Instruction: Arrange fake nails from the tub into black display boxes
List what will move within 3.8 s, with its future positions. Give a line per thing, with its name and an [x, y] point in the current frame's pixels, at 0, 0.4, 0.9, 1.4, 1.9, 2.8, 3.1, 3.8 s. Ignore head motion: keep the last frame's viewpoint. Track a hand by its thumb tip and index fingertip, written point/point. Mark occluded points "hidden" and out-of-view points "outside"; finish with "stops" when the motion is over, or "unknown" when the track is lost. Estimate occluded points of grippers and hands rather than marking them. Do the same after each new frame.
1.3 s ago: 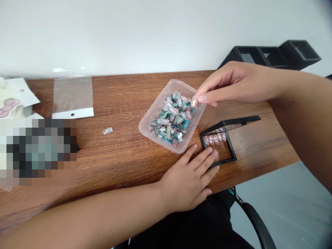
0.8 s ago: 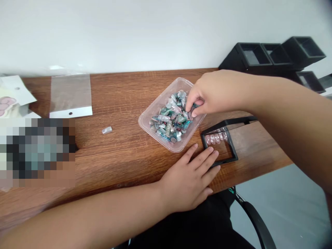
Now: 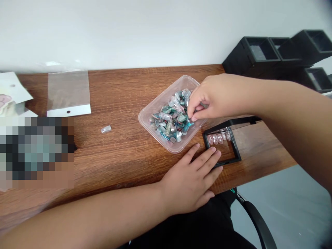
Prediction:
pale pink glossy fake nail: hidden [199, 108] [249, 125] hidden [293, 177] [225, 160] [227, 160] [222, 155]
right hand: [197, 116]/[193, 120] [208, 109]/[206, 109] unknown

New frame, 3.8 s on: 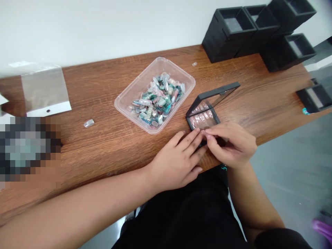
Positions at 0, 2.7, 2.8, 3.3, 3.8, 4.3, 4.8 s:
pale pink glossy fake nail: [203, 133] [197, 134] stops
translucent pink fake nail: hidden hidden hidden [157, 92] [253, 67] [301, 129] [243, 124]
left hand: [202, 169]/[207, 144] [207, 170]/[201, 149] [207, 169]/[202, 149] [207, 169]/[201, 150] [209, 170]/[200, 148] [206, 167]/[199, 149] [206, 167]/[201, 148]
right hand: [208, 137]/[205, 135] [194, 51]/[193, 78] [164, 85]/[171, 84] [161, 96]/[161, 88] [256, 61]/[251, 64] unknown

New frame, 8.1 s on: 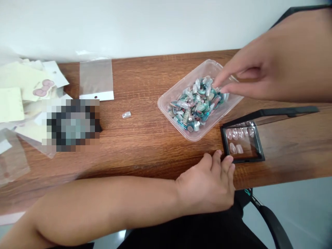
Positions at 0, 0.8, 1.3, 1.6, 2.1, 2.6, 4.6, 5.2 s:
shiny pink fake nail: hidden [206, 85] [279, 78] [276, 120] [275, 154] [251, 148] [247, 147] [247, 147]

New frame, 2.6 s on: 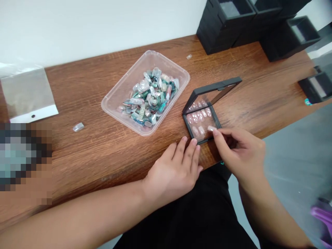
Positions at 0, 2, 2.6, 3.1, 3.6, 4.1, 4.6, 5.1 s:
dark rose fake nail: [169, 92] [169, 92] [170, 97] [170, 92] [172, 73] [256, 124] [215, 125] [216, 119]
right hand: [215, 135]/[214, 137] [157, 67]/[156, 58] [175, 98]/[170, 91] [169, 90]/[179, 89] [173, 78]/[185, 83] [255, 129]/[257, 143] [219, 128]/[217, 130] [221, 130]/[222, 121]

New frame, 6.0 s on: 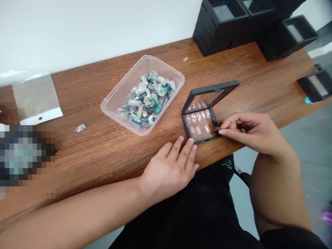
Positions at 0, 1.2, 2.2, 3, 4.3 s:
dark rose fake nail: [217, 129] [215, 129] [216, 131] [216, 128] [224, 131]
right hand: [220, 132]/[224, 131] [215, 134]/[215, 124] [218, 133]/[217, 135] [213, 133]/[220, 139] [225, 135]/[224, 132]

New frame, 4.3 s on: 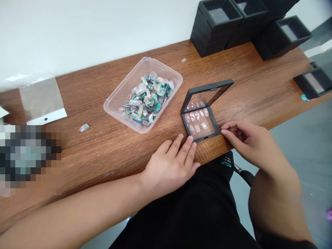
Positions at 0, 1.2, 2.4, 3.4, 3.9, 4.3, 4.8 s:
dark rose fake nail: [222, 129] [212, 125] [208, 123] [208, 123] [208, 127] stops
left hand: [198, 164]/[195, 147] [200, 165]/[195, 150] [199, 164]/[196, 150] [193, 162]/[195, 150] [196, 165]/[196, 150] [200, 166]/[196, 150] [208, 173]/[196, 151]
right hand: [223, 133]/[222, 130] [212, 126]/[214, 131] [211, 127]/[215, 126] [207, 126]/[213, 127] [212, 121]/[219, 130] unknown

